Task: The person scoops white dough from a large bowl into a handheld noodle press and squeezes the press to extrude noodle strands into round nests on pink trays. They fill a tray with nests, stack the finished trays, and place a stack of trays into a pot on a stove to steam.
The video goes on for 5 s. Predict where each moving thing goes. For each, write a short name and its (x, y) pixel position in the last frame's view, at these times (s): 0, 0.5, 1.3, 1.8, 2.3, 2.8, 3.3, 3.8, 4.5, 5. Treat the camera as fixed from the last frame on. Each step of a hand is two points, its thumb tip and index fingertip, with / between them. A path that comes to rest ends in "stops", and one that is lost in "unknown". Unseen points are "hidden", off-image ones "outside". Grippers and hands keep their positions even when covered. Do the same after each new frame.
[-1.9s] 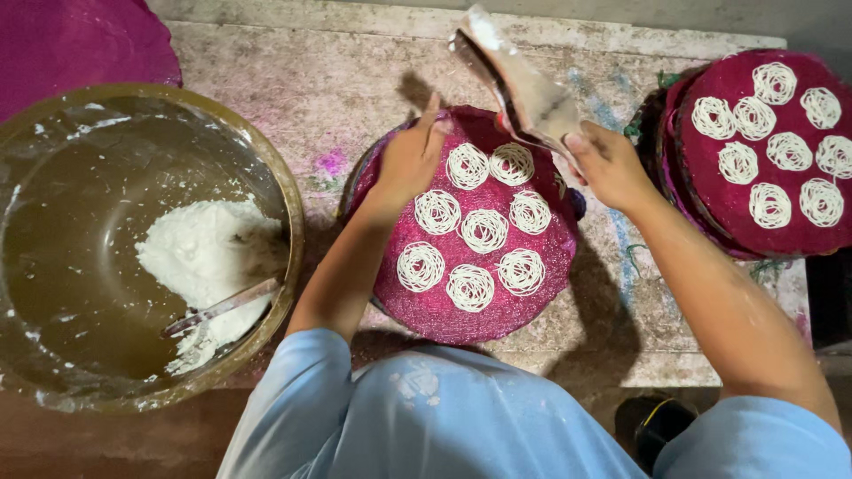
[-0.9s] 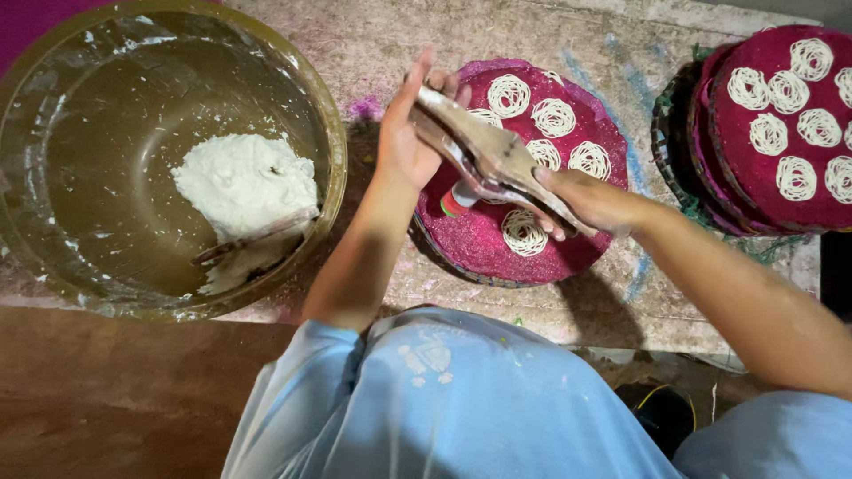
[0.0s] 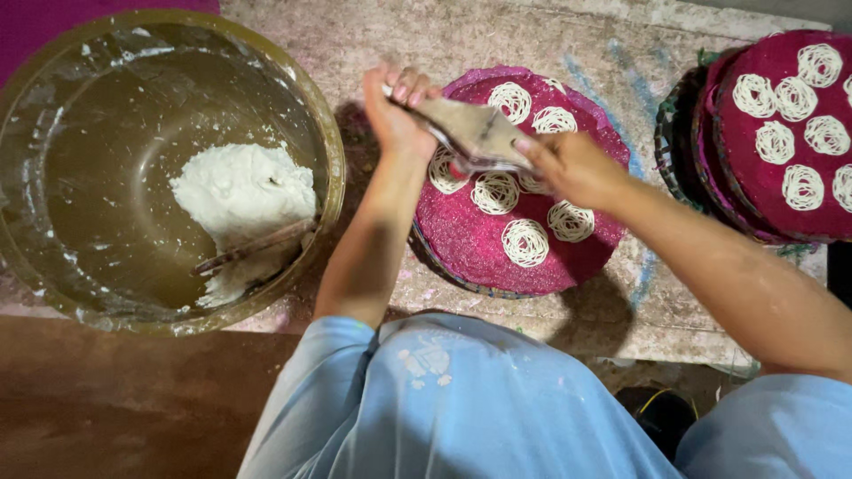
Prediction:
wooden handheld noodle press: (473, 136) (474, 121) (326, 315) (131, 376) (96, 199) (80, 195) (71, 187) (148, 209) (141, 178) (78, 122)
flat dough spatula: (253, 247) (253, 247) (253, 247) (253, 247) (253, 247) (221, 244) (239, 292) (189, 206) (167, 196) (164, 185)
left hand: (378, 58)/(388, 85) (426, 111)/(459, 120) (364, 321)/(408, 272) (131, 318)/(172, 287) (118, 253)/(145, 236) (114, 223)/(101, 210) (107, 209)/(93, 185) (160, 214)/(150, 152) (171, 211)/(159, 151) (96, 129)/(37, 54)
right hand: (518, 144)/(526, 173) (527, 138)/(536, 159) (438, 366)/(447, 288) (175, 459)/(234, 421) (221, 204)/(175, 169) (246, 265)/(242, 253) (257, 320)/(259, 310) (173, 220)/(175, 199) (127, 235)/(120, 205) (144, 240)/(115, 189)

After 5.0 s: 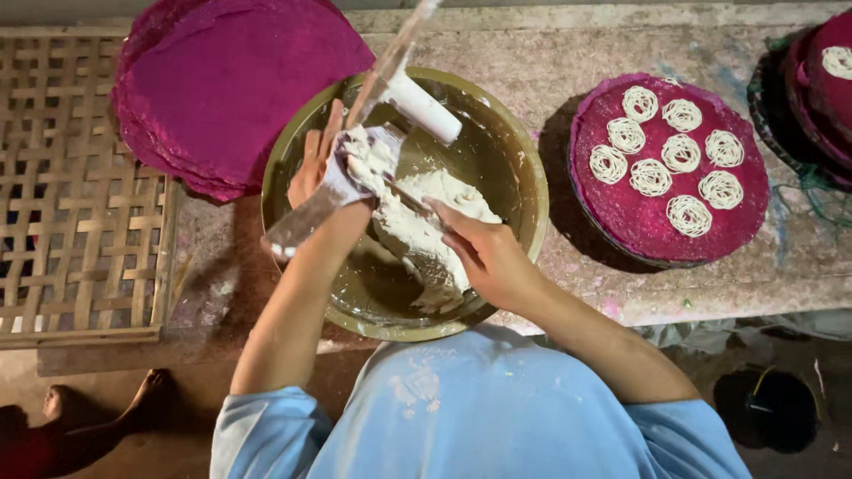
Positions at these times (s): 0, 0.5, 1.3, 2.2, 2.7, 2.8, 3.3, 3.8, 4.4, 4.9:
wooden handheld noodle press: (359, 160) (369, 165) (411, 206) (344, 175) (575, 276) (586, 294) (730, 210) (669, 178) (671, 183) (663, 172)
flat dough spatula: (418, 204) (452, 215) (550, 218) (438, 251) (390, 265) stops
left hand: (370, 164)/(341, 109) (383, 175)/(334, 104) (416, 242)/(415, 197) (377, 221)/(379, 192) (613, 299)/(606, 257) (616, 300)/(610, 272) (735, 205)/(757, 133) (611, 112)/(633, 111) (603, 117)/(628, 117) (590, 154)/(611, 187)
right hand: (448, 239)/(431, 198) (486, 245)/(466, 221) (463, 238)/(458, 226) (454, 227)/(446, 167) (685, 318)/(719, 304) (689, 320)/(718, 318) outside/(732, 249) (759, 199)/(731, 244) (749, 197)/(740, 241) (744, 191)/(725, 215)

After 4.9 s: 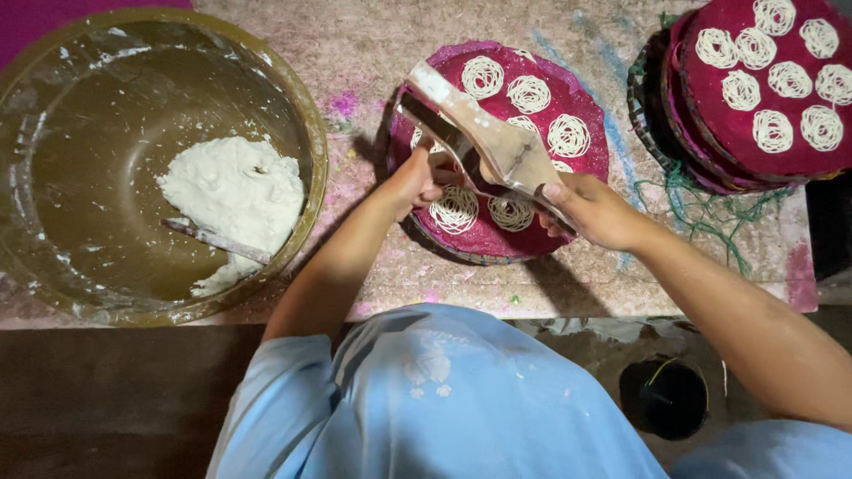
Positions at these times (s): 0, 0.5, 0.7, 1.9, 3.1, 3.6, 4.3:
wooden handheld noodle press: (499, 157) (663, 200) (654, 243) (619, 255) stops
single pink tray of noodle nests: (499, 150) (499, 150) (499, 150) (515, 58) (478, 57) (500, 10) outside
small purple spacer cup: hidden hidden hidden hidden (726, 107) outside outside
left hand: (430, 131)/(463, 168) (372, 193)/(370, 166) (376, 160)/(363, 141) (369, 131)/(360, 66) (401, 184)/(384, 143) (428, 126)/(402, 65) (467, 106)/(451, 84)
right hand: (550, 186)/(544, 210) (643, 255)/(649, 254) (638, 283)/(680, 292) (671, 167)/(681, 121) (706, 135)/(738, 92) (737, 3)/outside (774, 2)/outside

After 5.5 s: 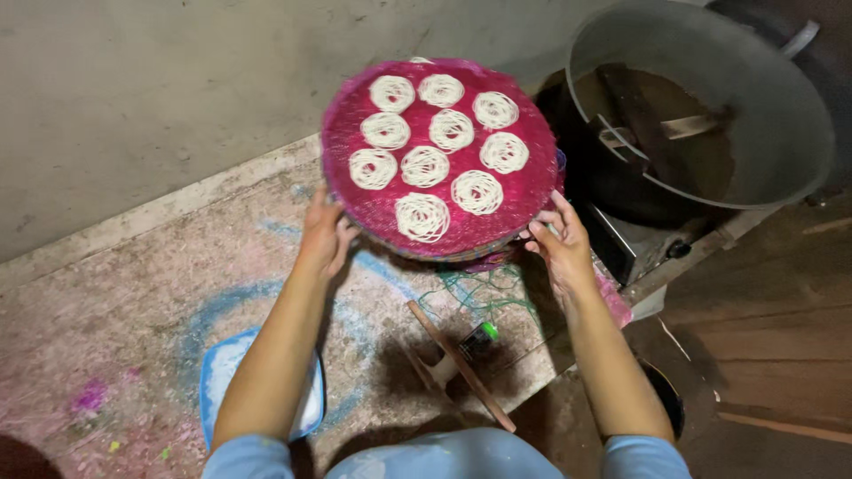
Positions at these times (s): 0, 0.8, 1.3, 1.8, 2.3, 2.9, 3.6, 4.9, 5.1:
single pink tray of noodle nests: (439, 157) (470, 168) (470, 168) (470, 168) (470, 168) (494, 213) stops
stack of pink noodle trays: (486, 255) (486, 255) (486, 255) (486, 255) (486, 255) (486, 259) (491, 265) (472, 285) (472, 285)
green lifting string: (482, 286) (529, 282) (543, 311) (567, 346) (591, 389) (607, 399) (638, 413) (646, 385) (584, 366)
left hand: (342, 199)/(334, 169) (384, 243)/(375, 220) (450, 273)/(432, 258) (403, 257)/(406, 268) (347, 227)/(348, 231) (406, 160)/(407, 165) (409, 161)/(423, 160) (364, 193)/(385, 190) (362, 244)/(374, 233)
right hand: (535, 223)/(550, 190) (542, 253)/(553, 237) (568, 275)/(571, 277) (600, 369)/(594, 371) (665, 418)/(640, 405) (769, 408)/(728, 380) (780, 418)/(750, 385) (732, 396)/(766, 373) (631, 338)/(671, 310)

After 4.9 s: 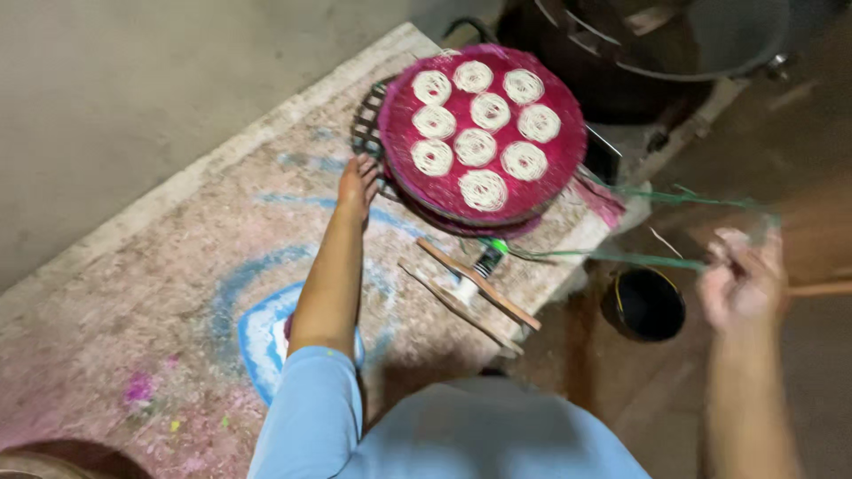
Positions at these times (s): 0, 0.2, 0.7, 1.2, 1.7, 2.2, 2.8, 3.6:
wooden handheld noodle press: (473, 286) (473, 286) (473, 283) (400, 308) (414, 311) stops
single pink tray of noodle nests: (482, 133) (482, 133) (482, 133) (482, 133) (481, 128) (469, 155) (477, 200) (477, 200)
stack of pink noodle trays: (475, 213) (475, 213) (475, 213) (475, 213) (487, 213) (500, 233) (524, 232) (524, 232)
green lifting string: (652, 257) (592, 259) (578, 223) (581, 237) (581, 237) (563, 263) (501, 362) (502, 409)
left hand: (353, 139)/(371, 136) (363, 188)/(370, 179) (498, 273)/(463, 246) (408, 272)/(397, 271) (483, 231)/(467, 215) (438, 250)/(449, 249) (420, 417)/(422, 404) outside
right hand: (729, 244)/(756, 219) (631, 221)/(663, 189) (629, 196)/(610, 189) (594, 180)/(583, 166) (550, 120)/(543, 122) (543, 186)/(538, 182) (552, 273)/(553, 278) (519, 107)/(517, 85)

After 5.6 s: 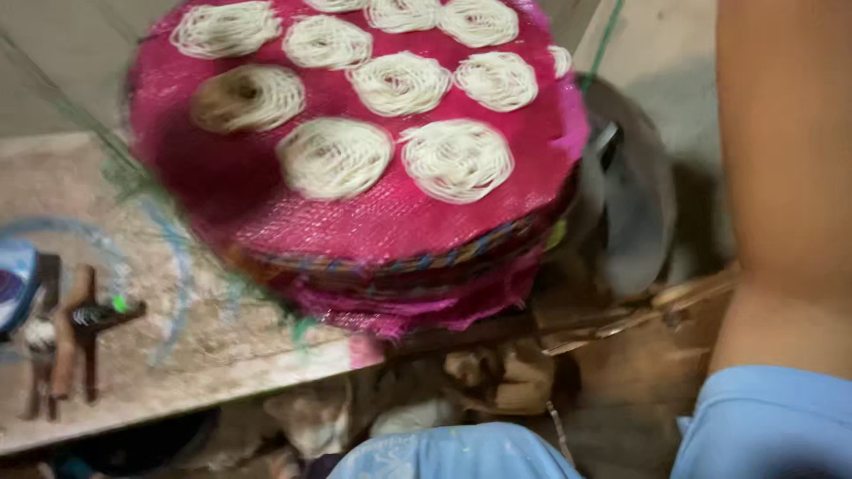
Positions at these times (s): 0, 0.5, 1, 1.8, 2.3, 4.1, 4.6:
single pink tray of noodle nests: hidden hidden (468, 159) (445, 162) (445, 162) hidden hidden
green lifting string: hidden hidden (363, 123) (356, 204) stops
large metal pot lid: (628, 186) (628, 186) (628, 186) (628, 186) (567, 124) (483, 142) (483, 142)

